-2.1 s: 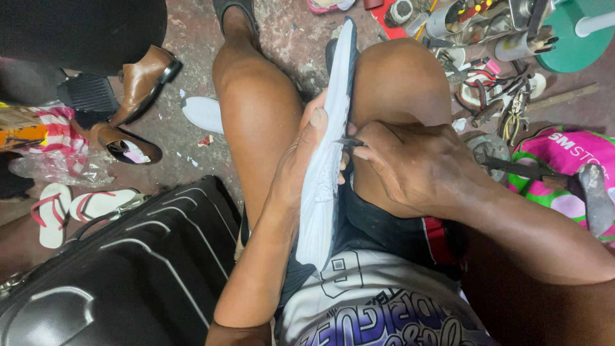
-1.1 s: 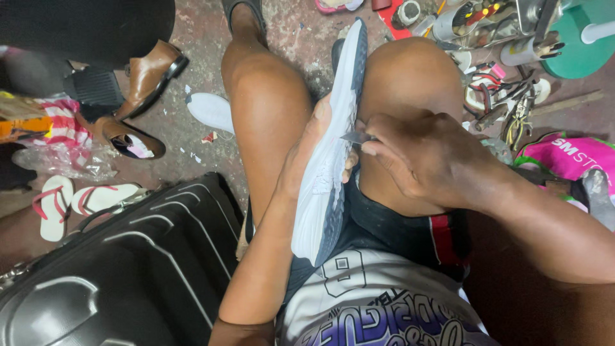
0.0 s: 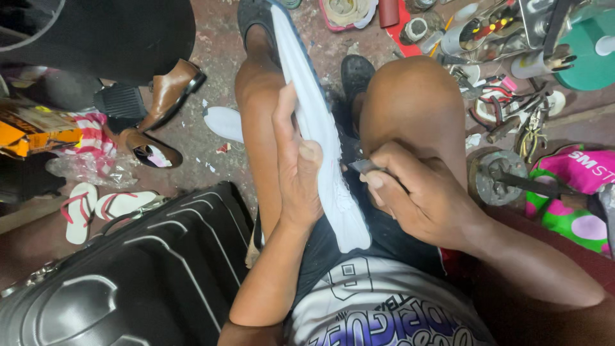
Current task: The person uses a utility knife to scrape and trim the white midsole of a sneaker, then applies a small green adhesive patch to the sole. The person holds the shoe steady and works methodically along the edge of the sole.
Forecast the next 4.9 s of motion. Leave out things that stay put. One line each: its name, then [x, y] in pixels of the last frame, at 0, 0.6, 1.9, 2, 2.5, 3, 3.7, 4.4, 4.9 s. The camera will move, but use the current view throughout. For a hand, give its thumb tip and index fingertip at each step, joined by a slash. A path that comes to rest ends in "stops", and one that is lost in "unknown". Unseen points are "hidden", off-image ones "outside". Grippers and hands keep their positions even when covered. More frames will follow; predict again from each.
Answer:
white sneaker sole: [322, 133] [307, 134] [310, 132] stops
utility knife blade: [367, 166] [348, 162] [348, 162] [348, 162] [347, 160] [345, 160] [344, 157] [340, 162] [338, 164]
left hand: [306, 149]/[293, 94] [290, 152]/[279, 86] [288, 150]/[283, 88] [289, 149]/[281, 85] [295, 147]/[287, 88] [287, 144]/[287, 86] [291, 145]/[285, 89] [290, 142]/[292, 88] [287, 140]/[289, 86]
right hand: [372, 179]/[375, 180] [340, 167]/[347, 170] [340, 169]/[353, 170] [340, 167]/[349, 169] [339, 166]/[349, 166] [338, 170]/[353, 169] [339, 167]/[349, 165] [337, 172]/[352, 168] [337, 174]/[353, 172]

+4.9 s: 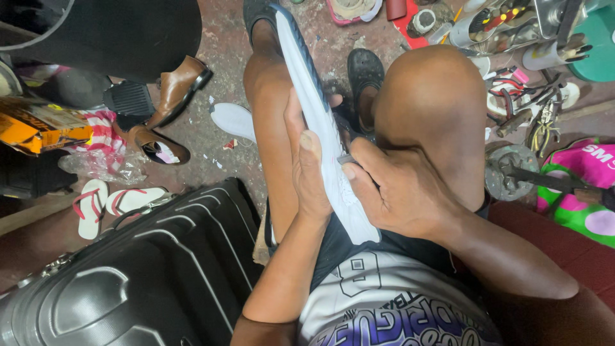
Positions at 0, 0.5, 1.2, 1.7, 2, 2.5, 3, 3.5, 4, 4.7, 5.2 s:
utility knife blade: [351, 160] [354, 156] [351, 153] [352, 153] [352, 154] [352, 156] [358, 153] [360, 164] [364, 164] [366, 149] [363, 150]
left hand: [301, 135]/[302, 82] [302, 140]/[299, 80] [306, 141]/[304, 85] [312, 137]/[307, 84] [312, 136]/[308, 85] [308, 135]/[310, 85] [315, 140]/[305, 84] [312, 140]/[301, 83] [314, 142]/[306, 84] [338, 151]/[305, 79] [337, 148]/[302, 78]
right hand: [349, 170]/[365, 167] [351, 165]/[361, 163] [350, 162]/[364, 162] [351, 164]/[365, 161] [351, 168]/[369, 162] [349, 170]/[368, 164] [353, 162]/[365, 160] [345, 167]/[368, 166] [349, 166]/[371, 166] [356, 153]/[374, 154] [368, 160]/[372, 155]

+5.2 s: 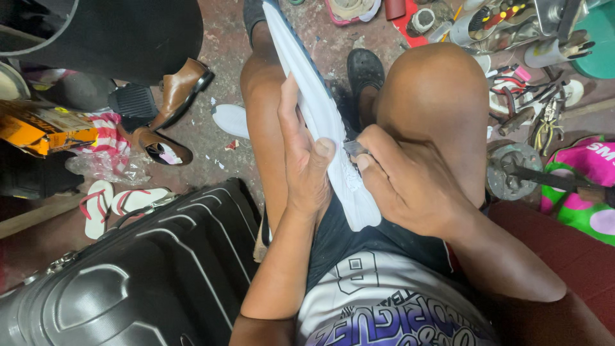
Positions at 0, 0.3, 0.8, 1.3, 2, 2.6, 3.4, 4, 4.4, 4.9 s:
white sneaker sole: [324, 117] [324, 117] [325, 117] [325, 118] [327, 115] [321, 117] [324, 123] [333, 124] stops
left hand: [327, 146]/[295, 78] [327, 146]/[295, 80] [328, 145]/[297, 84] [333, 143]/[298, 85] [328, 145]/[295, 83] [325, 147]/[288, 86] [319, 145]/[296, 82] [322, 143]/[315, 81] [310, 139]/[310, 79] [309, 137]/[323, 79]
right hand: [360, 158]/[365, 153] [359, 154]/[364, 150] [345, 160]/[369, 155] [345, 164]/[374, 162] [361, 160]/[368, 156] [358, 154]/[363, 150] [352, 158]/[358, 152] [366, 164]/[368, 153] [360, 159]/[364, 147] [361, 157]/[360, 141]

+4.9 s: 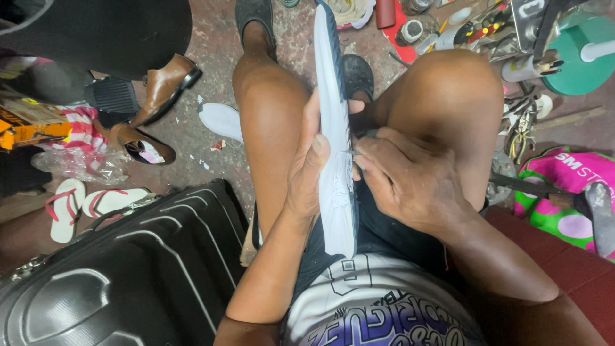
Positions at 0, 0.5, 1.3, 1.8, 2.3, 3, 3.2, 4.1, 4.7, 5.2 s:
white sneaker sole: [335, 131] [346, 133] [352, 136] [350, 136] [353, 137] [352, 138] [343, 127] [335, 124] stops
utility knife blade: [354, 153] [357, 155] [357, 158] [362, 157] [359, 155] [365, 158] [369, 160] [367, 164] [361, 166] [360, 167]
left hand: [314, 139]/[325, 81] [323, 140]/[337, 87] [335, 140]/[346, 91] [331, 137]/[345, 88] [332, 135]/[351, 95] [333, 140]/[343, 91] [335, 144]/[326, 85] [329, 145]/[309, 88] stops
right hand: [362, 161]/[363, 144] [369, 162]/[366, 148] [369, 164]/[368, 150] [375, 166]/[375, 149] [369, 161]/[369, 146] [374, 166]/[375, 153] [369, 169]/[374, 157] [352, 176]/[368, 157] [351, 177]/[368, 164] [351, 178]/[373, 168]

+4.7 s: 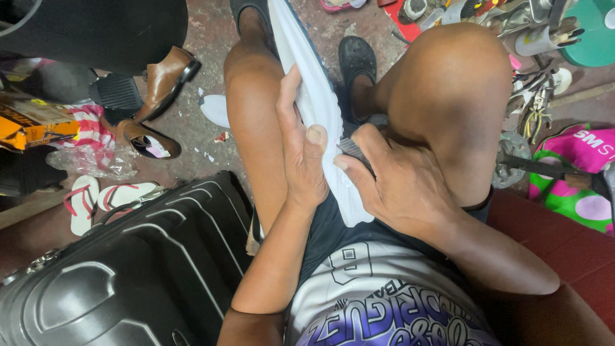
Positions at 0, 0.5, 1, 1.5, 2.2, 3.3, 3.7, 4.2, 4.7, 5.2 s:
white sneaker sole: [320, 108] [323, 108] [326, 108] [322, 107] [319, 106] [314, 111] [307, 109] [311, 110] stops
utility knife blade: [354, 151] [352, 152] [347, 148] [341, 156] [370, 131] [360, 135] [354, 140] [360, 147] stops
left hand: [317, 129]/[296, 75] [318, 129]/[299, 75] [319, 129]/[304, 73] [312, 127]/[299, 71] [323, 133]/[290, 76] [302, 121]/[291, 71] [291, 134]/[282, 73] [305, 140]/[279, 77] [314, 139]/[284, 79] [318, 140]/[284, 80]
right hand: [343, 163]/[361, 149] [344, 164]/[366, 153] [359, 158]/[364, 149] [355, 167]/[361, 156] [346, 142]/[356, 130] [336, 143]/[341, 139] [345, 145]/[346, 143] [345, 151]/[352, 149] [346, 149]/[355, 149] [346, 151]/[357, 151]

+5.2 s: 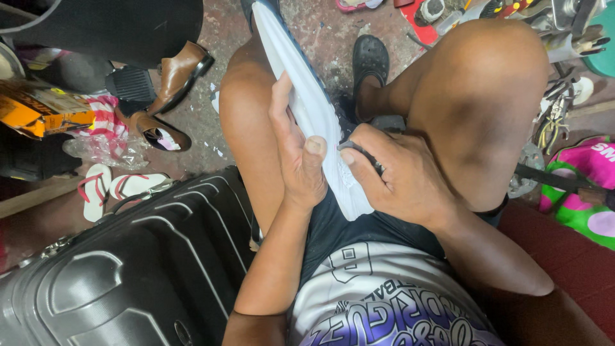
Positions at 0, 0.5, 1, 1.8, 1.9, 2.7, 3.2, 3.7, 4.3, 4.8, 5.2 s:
white sneaker sole: [316, 110] [324, 112] [338, 118] [341, 119] [343, 120] [338, 116] [321, 111] [323, 108] [328, 112] [328, 114] [321, 113]
utility knife blade: [361, 152] [367, 159] [371, 159] [368, 165] [367, 167] [373, 161] [400, 161] [389, 153] [386, 149] [384, 155] [397, 159]
left hand: [317, 141]/[288, 79] [322, 141]/[299, 80] [329, 145]/[323, 82] [327, 141]/[328, 82] [327, 140]/[332, 83] [327, 139]/[327, 80] [326, 141]/[296, 82] [341, 138]/[291, 85] [338, 142]/[300, 89] [332, 139]/[301, 87] [338, 142]/[292, 88]
right hand: [347, 153]/[358, 153] [342, 154]/[361, 157] [349, 159]/[346, 154] [343, 160]/[363, 161] [342, 162]/[363, 161] [347, 159]/[365, 158] [357, 162]/[363, 149] [357, 146]/[362, 143] stops

